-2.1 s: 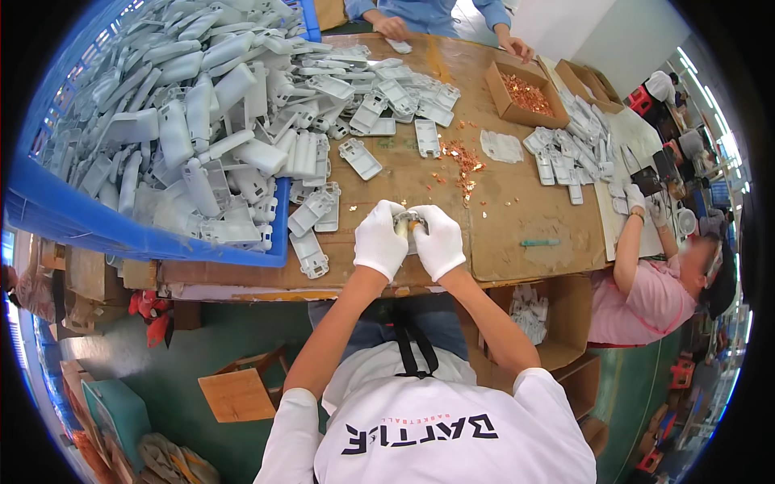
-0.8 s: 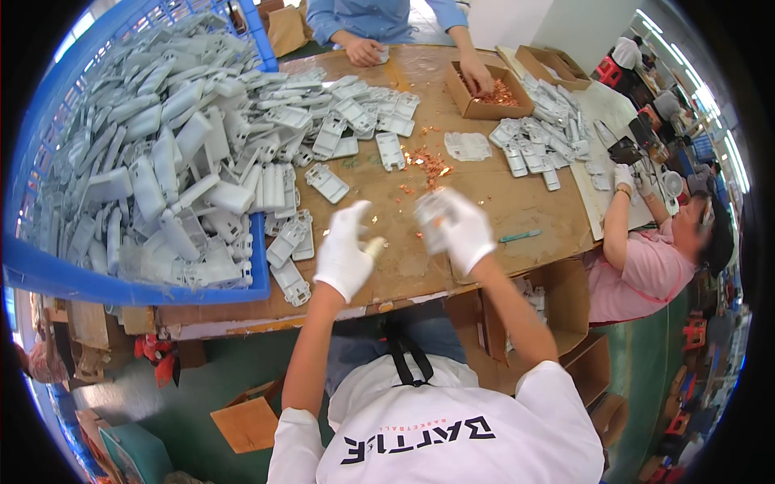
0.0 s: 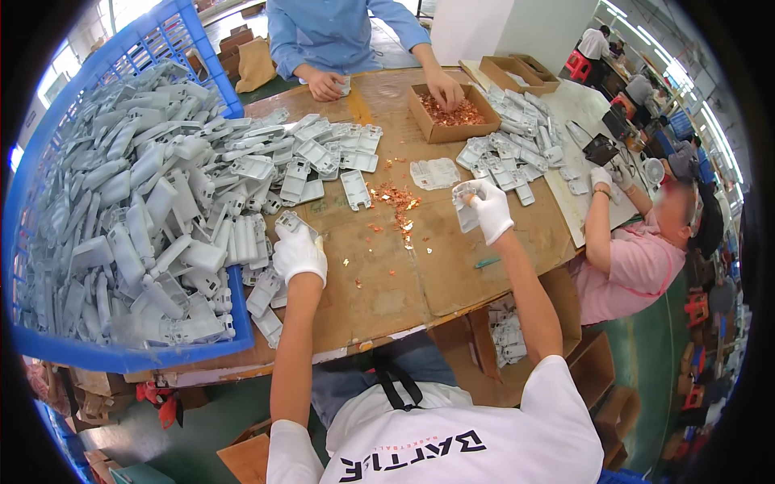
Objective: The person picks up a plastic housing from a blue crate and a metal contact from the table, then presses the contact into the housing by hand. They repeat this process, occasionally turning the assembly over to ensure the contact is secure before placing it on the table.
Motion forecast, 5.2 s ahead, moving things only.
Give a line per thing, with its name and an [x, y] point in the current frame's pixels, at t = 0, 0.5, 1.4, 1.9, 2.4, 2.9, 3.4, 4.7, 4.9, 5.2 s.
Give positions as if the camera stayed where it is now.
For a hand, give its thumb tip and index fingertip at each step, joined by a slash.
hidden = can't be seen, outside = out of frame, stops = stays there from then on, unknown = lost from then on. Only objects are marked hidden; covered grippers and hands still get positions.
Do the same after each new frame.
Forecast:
white plastic housing: [466, 206] [387, 317] [398, 275] [482, 180] stops
white plastic housing: [297, 230] [303, 234] [303, 234] [295, 223] [323, 253] [333, 294] [337, 306] [368, 271] [362, 270] [359, 274]
left hand: [317, 243]/[299, 232] [386, 328]/[378, 295] [389, 308]/[366, 274] [311, 234]/[298, 227] [302, 244]/[306, 231] [332, 291]/[325, 256] [333, 305]/[323, 271] [364, 265]/[348, 239] [363, 265]/[351, 244] [361, 268]/[351, 249]
right hand: [466, 198]/[460, 192] [385, 320]/[390, 289] [411, 271]/[407, 258] [430, 207]/[422, 203] [400, 237]/[401, 234] [416, 230]/[414, 227] [422, 227]/[420, 220] [382, 256]/[373, 252] [369, 262]/[365, 258] [366, 263]/[364, 258]

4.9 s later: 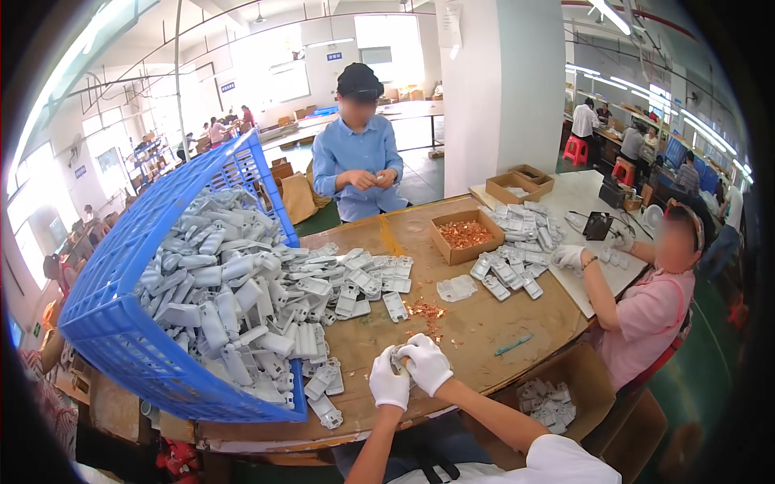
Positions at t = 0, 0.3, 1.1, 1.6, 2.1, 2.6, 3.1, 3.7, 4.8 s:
white plastic housing: [401, 362] [399, 366] [403, 375] [405, 376] [398, 374] [391, 360] [516, 258] hidden hidden
white plastic housing: [396, 284] [396, 284] [396, 284] [396, 284] [396, 284] [396, 284] [396, 284] [397, 278] [378, 318]
left hand: [402, 363]/[392, 347] [401, 366]/[392, 351] [403, 375]/[394, 362] [401, 368]/[397, 357] [390, 366]/[388, 359] [387, 356]/[386, 350] [392, 382]/[382, 360] [401, 370]/[389, 349] [373, 309]/[375, 303]
right hand: [407, 359]/[403, 356] [404, 361]/[402, 356] [406, 365]/[406, 361] [408, 366]/[402, 356] [403, 366]/[396, 358] [404, 375]/[410, 342] [508, 266]/[519, 246] [414, 284]/[415, 281] [430, 286]/[427, 282]

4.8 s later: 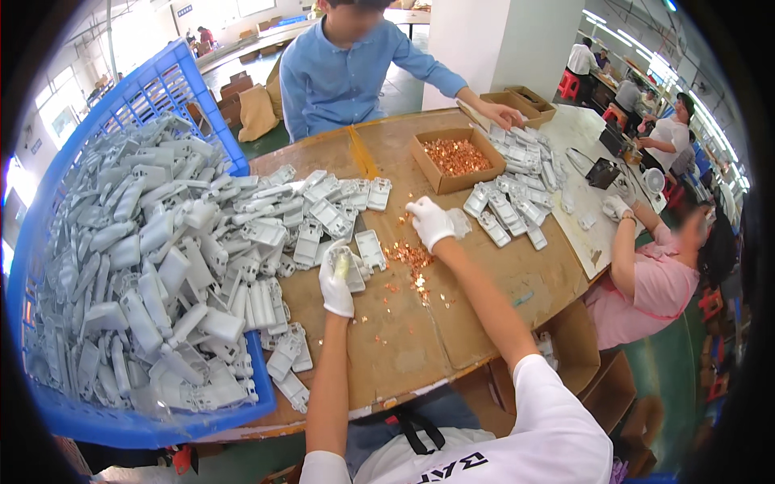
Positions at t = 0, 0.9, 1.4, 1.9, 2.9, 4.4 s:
left hand: [344, 254]/[345, 245] [340, 250]/[347, 246] [338, 249]/[342, 236] [336, 249]/[341, 238] [336, 250]/[334, 232] [363, 262]/[351, 233]

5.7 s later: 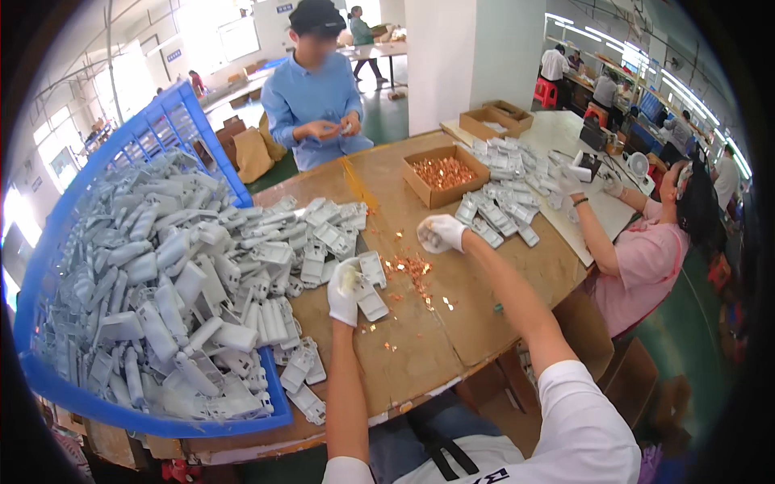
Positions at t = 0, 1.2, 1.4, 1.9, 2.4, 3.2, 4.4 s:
white plastic housing: [368, 299] [379, 312] stops
left hand: [356, 266]/[362, 259] [353, 270]/[358, 265] [356, 271]/[360, 268] [372, 298]/[376, 290] outside unknown

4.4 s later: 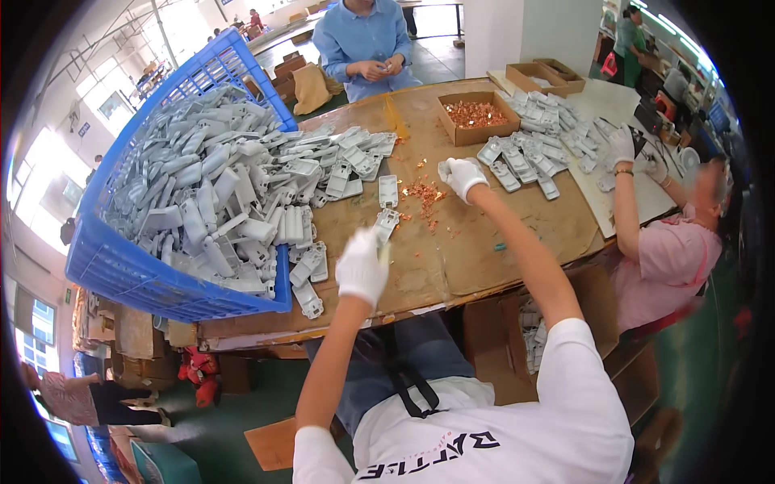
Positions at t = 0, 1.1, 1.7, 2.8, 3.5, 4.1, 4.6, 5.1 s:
white plastic housing: [384, 226] [366, 240] [381, 251] [387, 242] [408, 235] [395, 247] [399, 257] [413, 253]
left hand: [386, 251]/[379, 242] [369, 246]/[356, 225] [379, 256]/[368, 231] [376, 231]/[373, 227] [400, 227]/[394, 214] [392, 253]/[387, 232] [397, 253]/[394, 243] [410, 253]/[411, 243]
right hand: [448, 172]/[449, 173] [377, 237]/[371, 230] [384, 243]/[385, 236] [387, 234]/[381, 223] [411, 224]/[405, 215] [405, 246]/[390, 232] [406, 259]/[392, 243] [415, 249]/[407, 233]

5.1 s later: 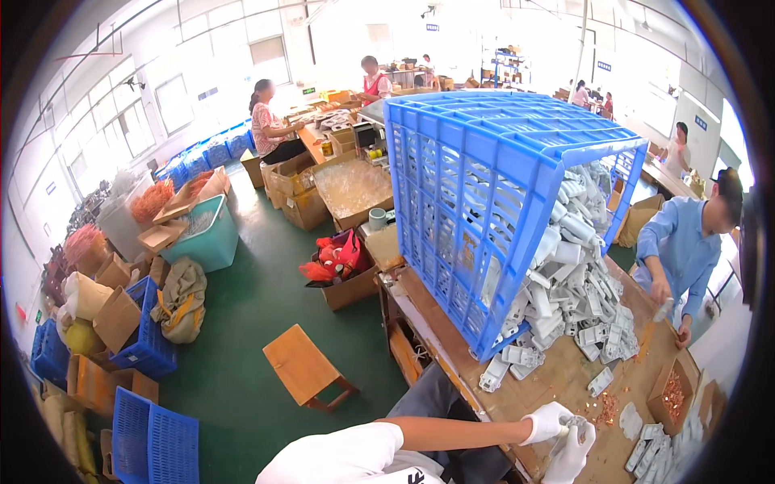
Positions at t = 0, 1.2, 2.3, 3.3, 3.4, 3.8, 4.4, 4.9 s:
white plastic housing: [566, 436] [567, 452] hidden hidden hidden hidden hidden hidden
left hand: [566, 435]/[573, 430] [552, 447]/[568, 434] [561, 438]/[579, 418] [558, 431]/[574, 425] [559, 428]/[572, 422] [554, 439]/[571, 423] [561, 434]/[574, 428] [561, 429]/[574, 414]
right hand: [569, 436]/[580, 423] [578, 449]/[577, 441] [588, 416]/[618, 408] [579, 426]/[604, 410] [582, 419]/[603, 416] [580, 417]/[575, 440] [579, 420]/[569, 446] [579, 419]/[561, 438]

